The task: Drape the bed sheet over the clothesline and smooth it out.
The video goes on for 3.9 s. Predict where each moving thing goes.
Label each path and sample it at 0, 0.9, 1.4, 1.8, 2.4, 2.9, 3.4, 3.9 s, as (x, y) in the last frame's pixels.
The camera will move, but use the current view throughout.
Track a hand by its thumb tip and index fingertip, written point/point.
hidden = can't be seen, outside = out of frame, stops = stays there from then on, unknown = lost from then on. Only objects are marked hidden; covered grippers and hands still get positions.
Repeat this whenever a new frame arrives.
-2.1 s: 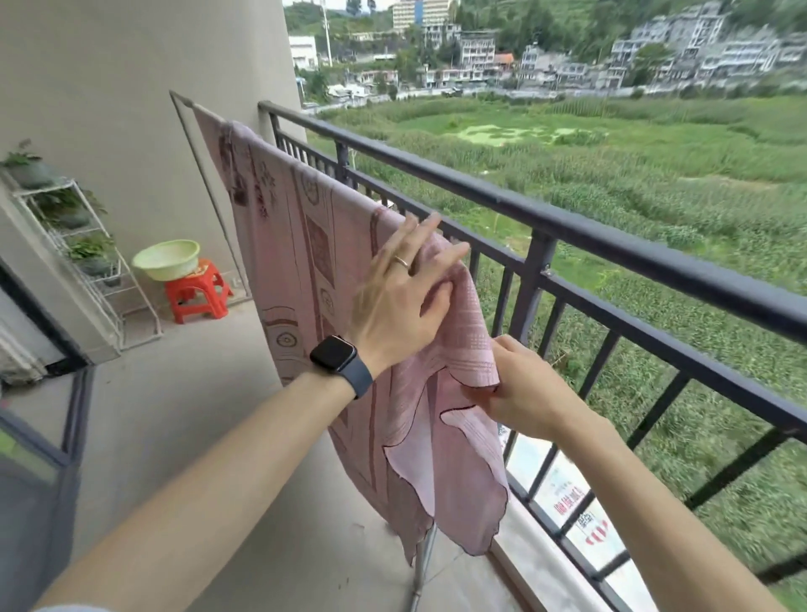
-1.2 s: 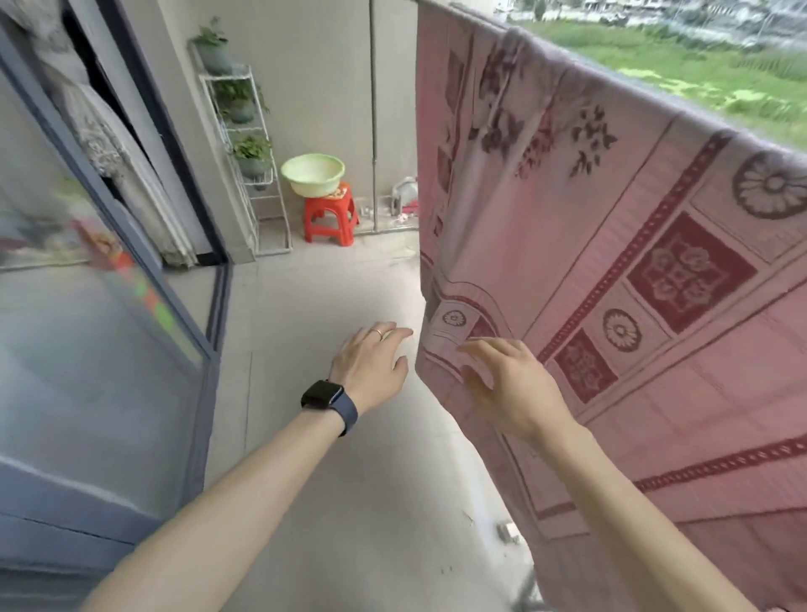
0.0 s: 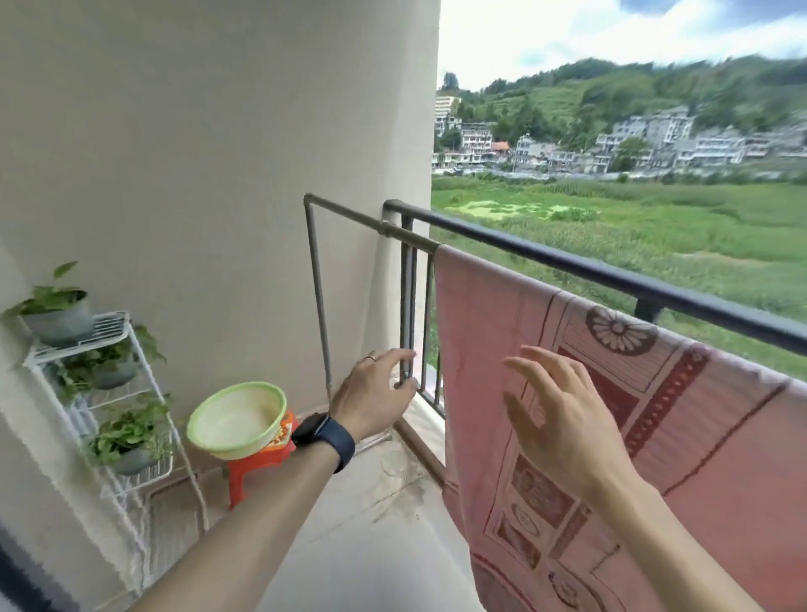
pink floral bed sheet: (681, 467) (411, 290) (332, 241) (311, 228) (308, 246) (311, 249) (368, 287) (388, 304)
left hand: (414, 378)/(415, 351) (385, 195)/(386, 201) (321, 166)/(323, 175) (297, 172)/(297, 176) (303, 224)/(308, 222) (305, 242)/(303, 228) (300, 291)/(314, 290) (321, 277)/(321, 281)
right hand: (508, 399)/(510, 362) (400, 179)/(408, 187) (331, 166)/(337, 176) (314, 167)/(320, 172) (294, 190)/(309, 198) (298, 190)/(308, 194) (306, 258)/(317, 257) (322, 304)/(326, 297)

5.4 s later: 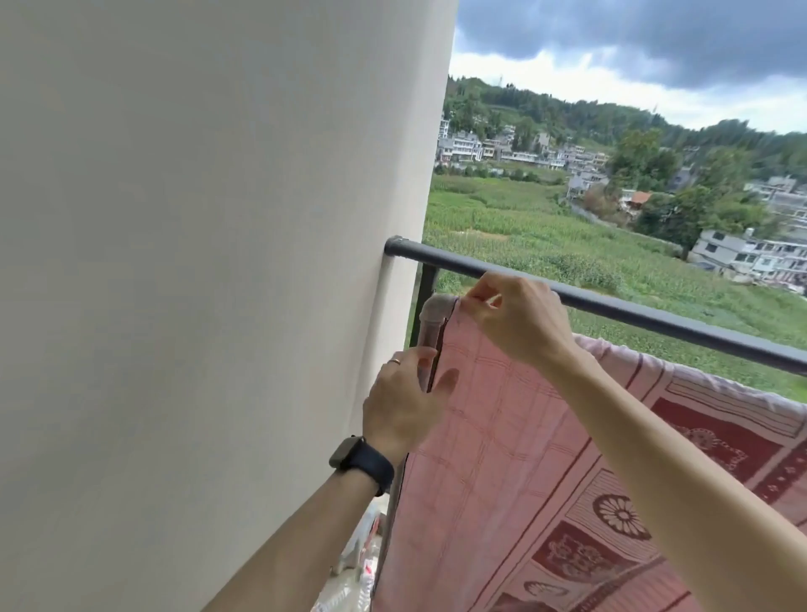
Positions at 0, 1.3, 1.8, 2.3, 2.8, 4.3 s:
pink floral bed sheet: (618, 492) (638, 527) (633, 515) (623, 499) (617, 478) (686, 540)
left hand: (453, 366)/(438, 357) (396, 333)/(394, 335) (438, 308)/(438, 308) (441, 322)/(436, 296) (441, 327)/(440, 305) (417, 311)/(422, 312)
right hand: (461, 300)/(465, 307) (452, 292)/(472, 285) (466, 317)/(463, 289) (443, 285)/(463, 302) (446, 312)/(446, 285) (591, 346)/(612, 351)

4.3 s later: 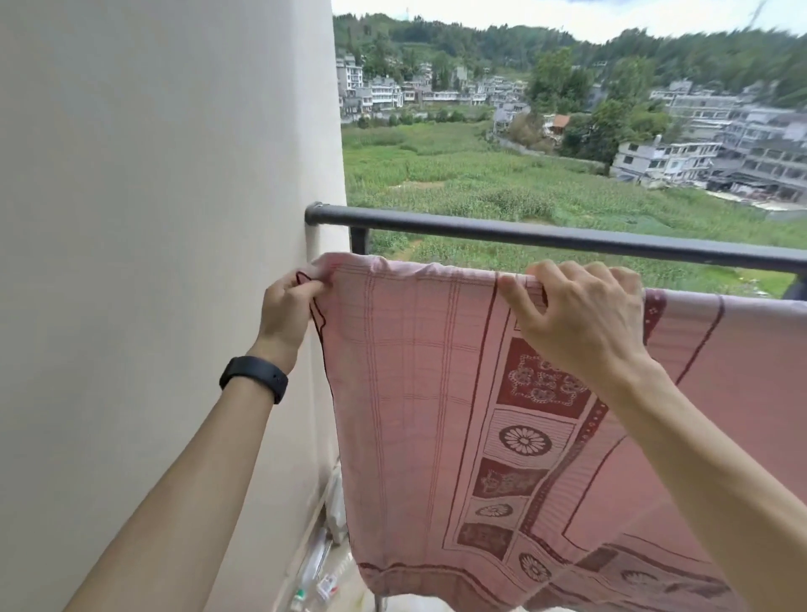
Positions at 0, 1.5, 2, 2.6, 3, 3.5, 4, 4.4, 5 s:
pink floral bed sheet: (618, 442) outside outside outside outside outside outside outside outside
left hand: (330, 283)/(337, 282) (717, 341)/(700, 293) outside outside outside outside outside outside outside
right hand: (507, 282)/(531, 280) outside outside outside outside outside outside outside outside

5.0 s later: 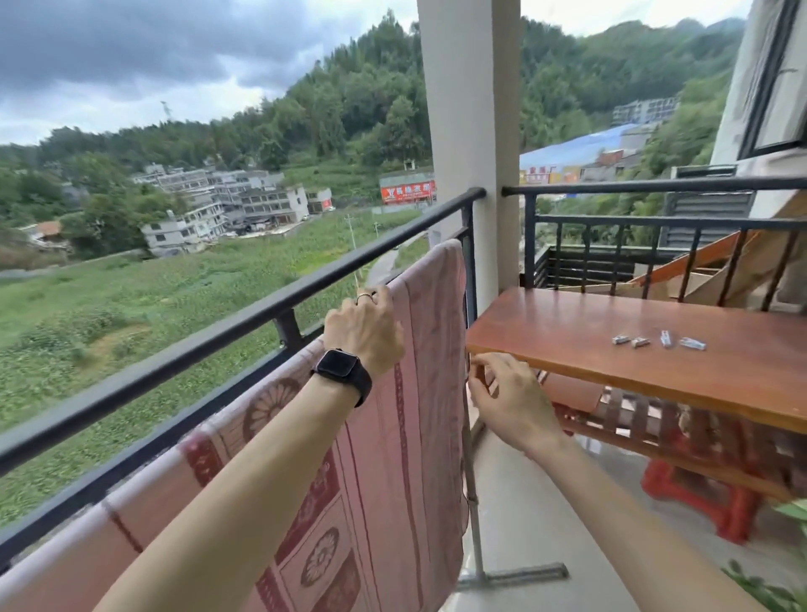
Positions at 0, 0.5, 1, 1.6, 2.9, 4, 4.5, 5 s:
pink floral bed sheet: (315, 492) (384, 386) (438, 364) (404, 400) (457, 355) (494, 299) (505, 293) (507, 288)
left hand: (395, 318)/(380, 293) (453, 246)/(438, 245) (460, 247)/(450, 242) (467, 332)/(460, 326) (482, 321)/(480, 337) (445, 246)/(434, 251) (449, 234)/(440, 239) (454, 228)/(438, 236)
right hand: (475, 380)/(471, 363) (455, 281)/(458, 281) (486, 310)/(479, 316) (469, 336)/(472, 338) (453, 333)/(454, 334) (455, 262)/(454, 270) (453, 241)/(448, 238) (454, 251)/(445, 256)

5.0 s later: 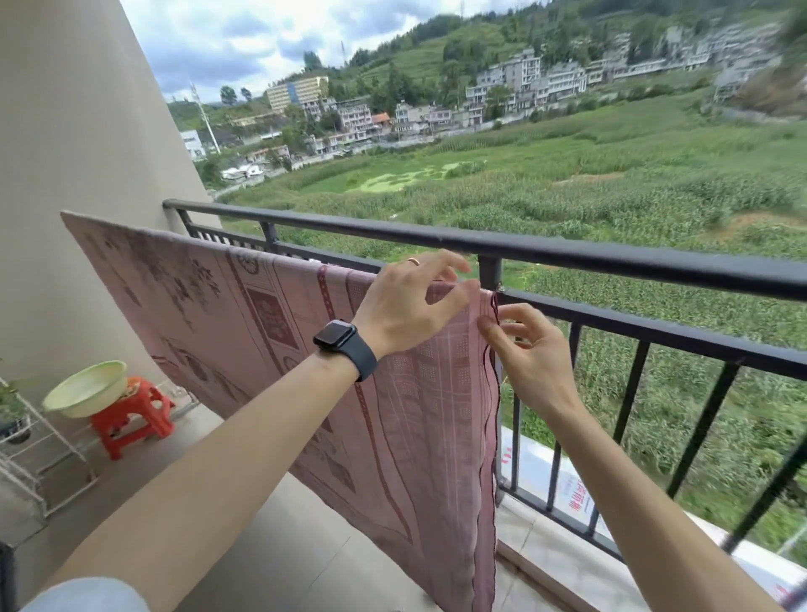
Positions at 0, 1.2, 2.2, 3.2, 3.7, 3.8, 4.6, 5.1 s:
pink floral bed sheet: (290, 366) (386, 319) (386, 319) (386, 319) (75, 239) (71, 237) (68, 242) (63, 248)
left hand: (475, 280)/(468, 274) (253, 517)/(270, 492) outside (40, 234)/(42, 229) (75, 231)/(83, 226) (72, 229)/(77, 226) (75, 236)/(80, 236) (68, 215)/(76, 213)
right hand: (480, 319)/(485, 317) (292, 512)/(296, 498) (38, 343)/(42, 341) (34, 215)/(38, 207) (56, 212)/(63, 213) (59, 212)/(61, 214) (52, 214)/(66, 209) (73, 207)/(90, 219)

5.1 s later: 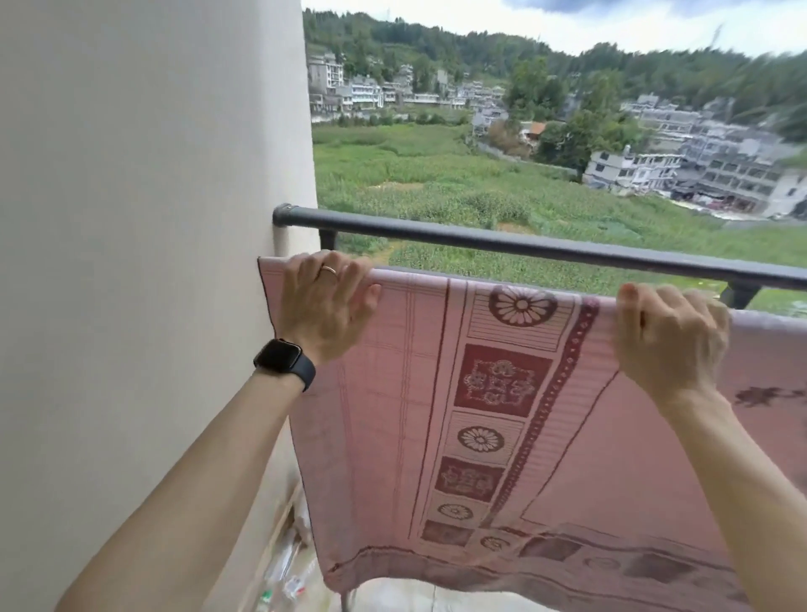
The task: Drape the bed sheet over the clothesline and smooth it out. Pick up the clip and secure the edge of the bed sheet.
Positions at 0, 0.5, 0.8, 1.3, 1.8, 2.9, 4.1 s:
pink floral bed sheet: (567, 442) (707, 420) stops
left hand: (369, 286)/(358, 272) (687, 440)/(696, 383) outside outside outside outside outside
right hand: (630, 282)/(630, 316) outside outside outside unknown

